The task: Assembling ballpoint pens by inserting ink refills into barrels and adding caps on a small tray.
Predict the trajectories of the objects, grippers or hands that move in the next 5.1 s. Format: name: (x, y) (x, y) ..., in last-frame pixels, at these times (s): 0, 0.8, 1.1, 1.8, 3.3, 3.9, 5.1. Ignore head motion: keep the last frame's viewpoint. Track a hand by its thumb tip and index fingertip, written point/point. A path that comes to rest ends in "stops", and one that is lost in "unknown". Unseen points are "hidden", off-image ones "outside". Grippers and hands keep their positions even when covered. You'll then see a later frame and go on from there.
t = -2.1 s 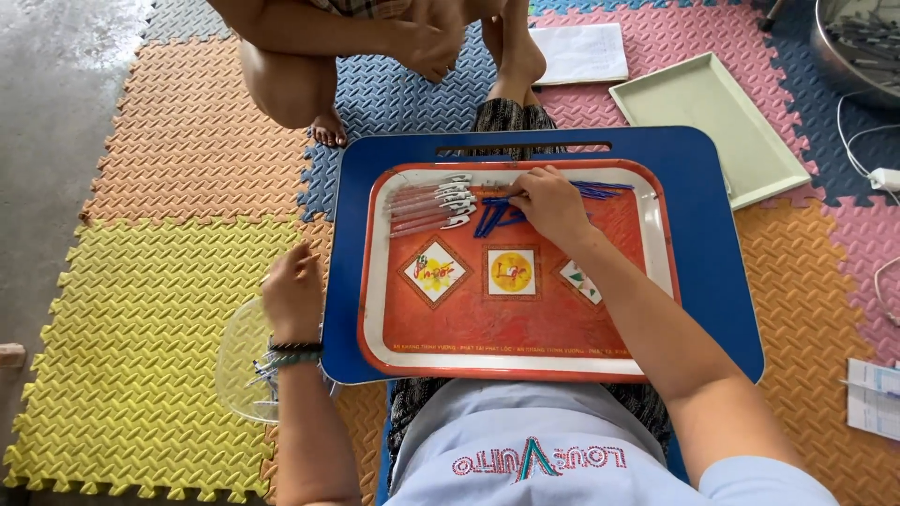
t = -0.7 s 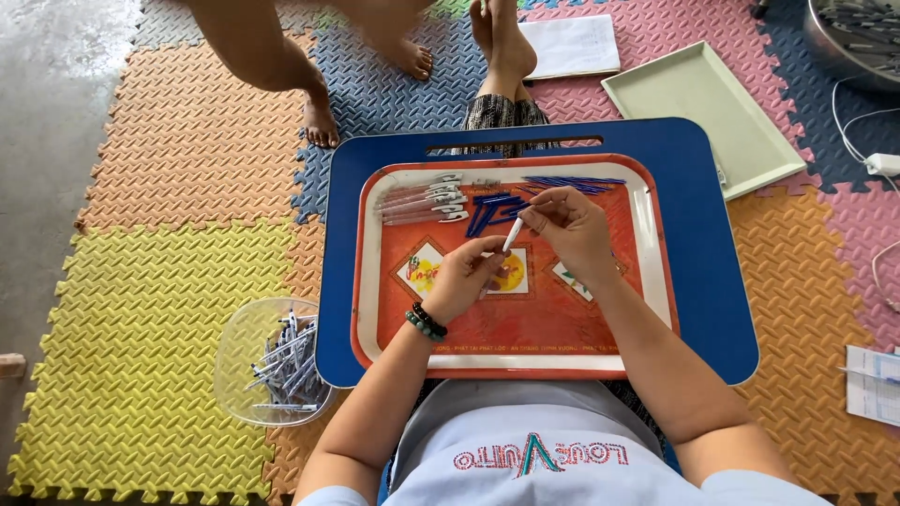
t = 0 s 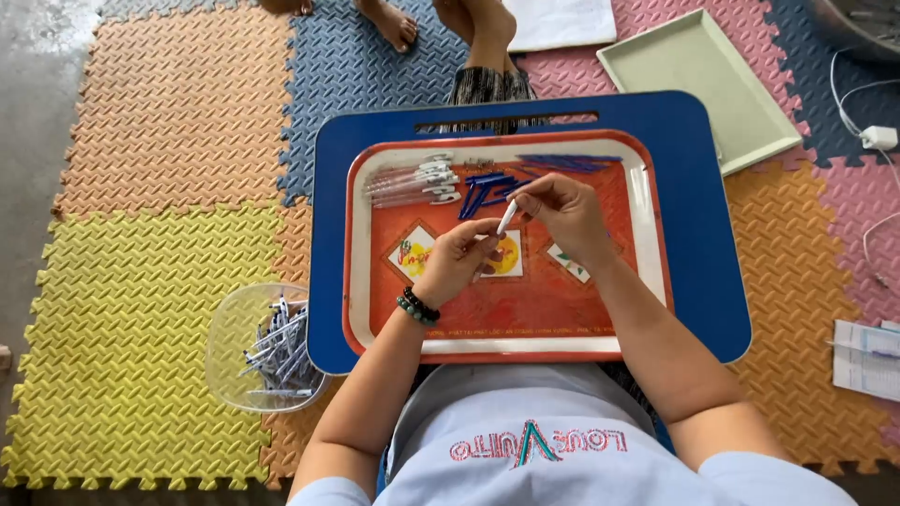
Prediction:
clear pen barrel with white clip: (503, 225) (481, 219) (487, 249) (501, 263) (502, 268) (499, 263) (482, 255)
thin blue ink refill: hidden (540, 181) (544, 215) (536, 190) (532, 191) hidden hidden
left hand: (493, 238)/(501, 222) (479, 228)/(476, 204) (486, 249)/(479, 194) (502, 266)/(506, 213) (504, 268)/(514, 218) (501, 264)/(504, 209) (485, 244)/(482, 197)
right hand: (521, 194)/(519, 193) (560, 198)/(565, 194) (545, 197)/(533, 189) (524, 205)/(524, 194) (516, 226)/(535, 155) (516, 212)/(509, 207) (527, 205)/(531, 197)

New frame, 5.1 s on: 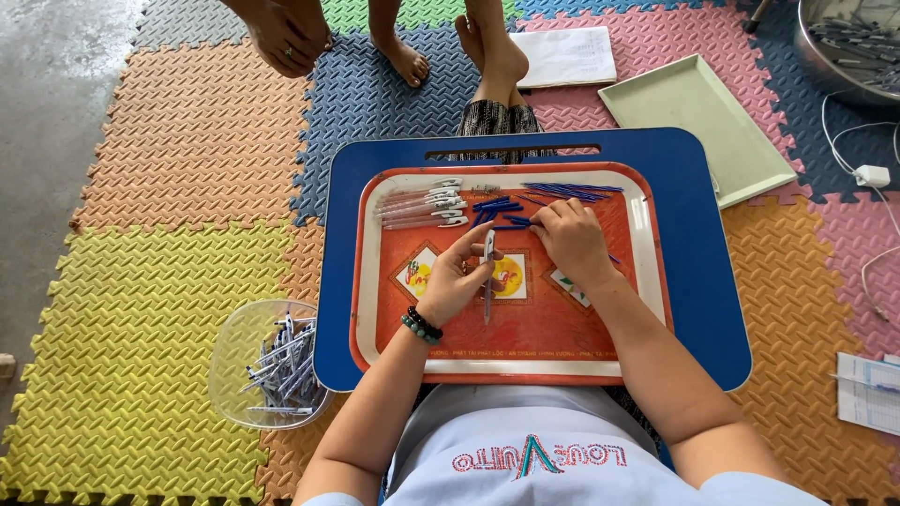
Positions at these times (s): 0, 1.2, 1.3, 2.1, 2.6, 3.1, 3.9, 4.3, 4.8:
clear pen barrel with white clip: (488, 274) (485, 264) (484, 263) (498, 277) (502, 285) (504, 284) (506, 274) (505, 272) (507, 258)
short blue pen cap: (512, 228) (509, 250) (509, 251) (520, 235) (525, 228) (525, 228) (536, 222) (533, 225) (529, 230)
left hand: (491, 264)/(489, 220) (491, 253)/(481, 223) (489, 251)/(479, 222) (508, 270)/(502, 236) (513, 280)/(514, 239) (515, 280)/(517, 251) (511, 277)/(515, 261) (505, 275)/(511, 259) (502, 268)/(507, 253)
right hand: (531, 229)/(535, 221) (510, 257)/(510, 248) (510, 260)/(510, 250) (522, 228)/(526, 203) (535, 221)/(538, 205) (519, 232)/(523, 208) (530, 223)/(534, 202) (534, 221)/(529, 209) (537, 218)/(528, 219)

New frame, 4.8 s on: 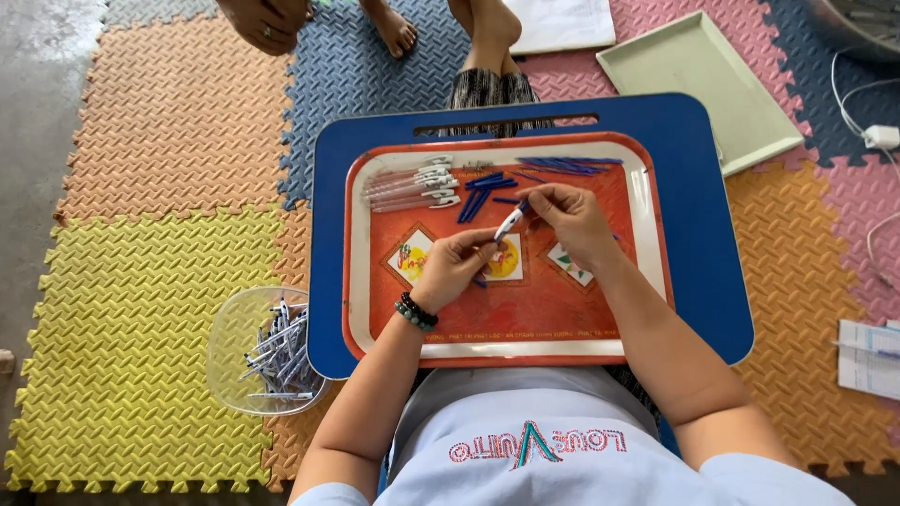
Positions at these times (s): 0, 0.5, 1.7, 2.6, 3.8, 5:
clear pen barrel with white clip: (501, 236) (496, 238) (262, 299) hidden hidden hidden
clear pen barrel with white clip: hidden hidden hidden (410, 196) (482, 210) (489, 220)
left hand: (496, 246)/(501, 231) (491, 246)/(496, 231) (271, 306)/(263, 302) (408, 201)/(413, 194) (483, 227)/(480, 208) (485, 240)/(487, 222)
right hand: (531, 193)/(522, 194) (522, 200)/(520, 206) (480, 159)/(481, 153) (497, 189)/(493, 172) (505, 210)/(508, 193) (546, 178)/(549, 174)

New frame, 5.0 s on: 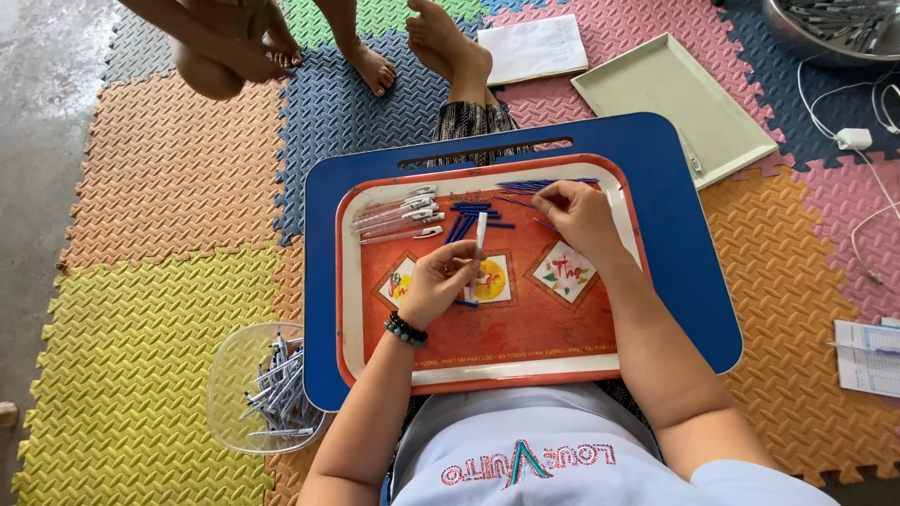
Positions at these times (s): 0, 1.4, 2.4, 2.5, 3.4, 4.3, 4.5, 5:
clear pen barrel with white clip: (480, 243) (460, 239) (425, 235) (423, 232) (454, 239) (476, 257) (476, 258) (445, 239)
thin blue ink refill: (517, 201) (523, 199) hidden hidden (505, 218) (515, 207) (503, 220) hidden
short blue pen cap: (465, 302) (465, 302) (452, 290) (468, 285) (473, 276) (473, 276) (473, 276) (471, 258)
left hand: (478, 263)/(478, 245) (462, 252)/(462, 231) (423, 237)/(424, 216) (419, 236)/(420, 216) (454, 250)/(455, 232) (471, 269)/(477, 250) (471, 269)/(479, 250) (444, 247)/(445, 225)
right hand: (532, 200)/(534, 196) (551, 172)/(552, 182) (455, 290)/(451, 287) (470, 278)/(467, 271) (528, 193)/(527, 171) (536, 185)/(531, 164) (512, 201)/(519, 177) (484, 255)/(481, 248)

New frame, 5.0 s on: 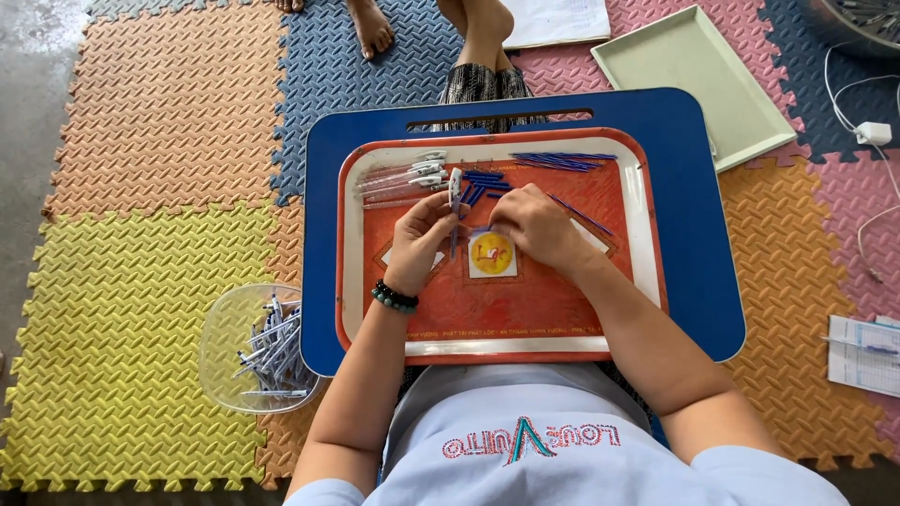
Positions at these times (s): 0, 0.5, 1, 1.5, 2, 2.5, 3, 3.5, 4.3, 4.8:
clear pen barrel with white clip: (454, 208) (468, 216) (480, 225) (488, 237) (491, 242) (489, 239) (487, 234) (243, 283) hidden hidden
short blue pen cap: (480, 229) (483, 214) (500, 197) (519, 180) (514, 191) (509, 196) hidden hidden hidden hidden
clear pen barrel with white clip: (394, 204) (394, 204) (394, 204) (394, 204) (394, 204) (394, 204) (394, 204) (394, 204) (407, 201) (435, 190)
left hand: (453, 215)/(455, 193) (470, 225)/(470, 201) (479, 231)/(479, 193) (489, 245)/(493, 217) (491, 249)/(495, 221) (489, 246)/(494, 221) (486, 244)/(490, 220) (254, 293)/(245, 282) (410, 200)/(408, 194) (445, 197)/(432, 150)
right hand: (492, 227)/(490, 220) (489, 227)/(485, 212) (482, 239)/(476, 184) (520, 179)/(533, 159) (515, 183)/(518, 175) (512, 188)/(511, 187) (510, 189)/(507, 190) (422, 307)/(423, 298) (404, 322)/(405, 319) (479, 225)/(466, 209)

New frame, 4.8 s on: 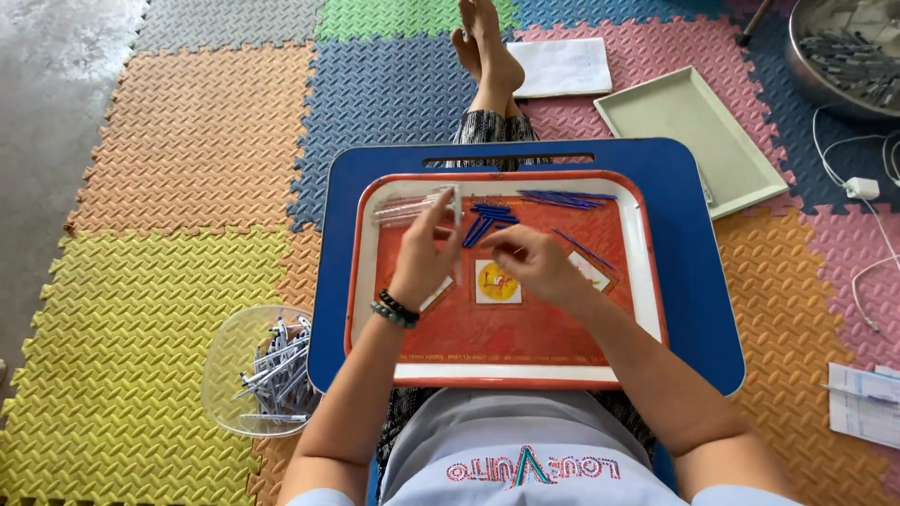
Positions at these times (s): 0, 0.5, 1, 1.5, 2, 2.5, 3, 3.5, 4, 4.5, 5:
clear pen barrel with white clip: (456, 225) (499, 274) (497, 281) (479, 265) (483, 276) (489, 288) (494, 305) (489, 278) (476, 258) (465, 250) (487, 280)
thin blue ink refill: (584, 249) (584, 249) (584, 249) (575, 244) (571, 252) (532, 244) (530, 254) hidden hidden hidden hidden
left hand: (460, 231)/(451, 188) (505, 275)/(502, 227) (504, 282)/(507, 240) (482, 260)/(475, 215) (488, 268)/(485, 223) (495, 275)/(499, 236) (504, 298)/(520, 261) (494, 276)/(493, 231) (479, 259)/(472, 219) (464, 245)/(454, 218) (491, 278)/(486, 230)
right hand: (492, 259)/(480, 243) (508, 227)/(513, 215) (509, 236)/(512, 230) (572, 265)/(573, 247) (581, 258)/(584, 253) (550, 244)/(551, 243) (535, 239)/(535, 231) (517, 308)/(520, 297) (562, 298)/(585, 310) (523, 235)/(525, 228) (516, 237)/(515, 233)

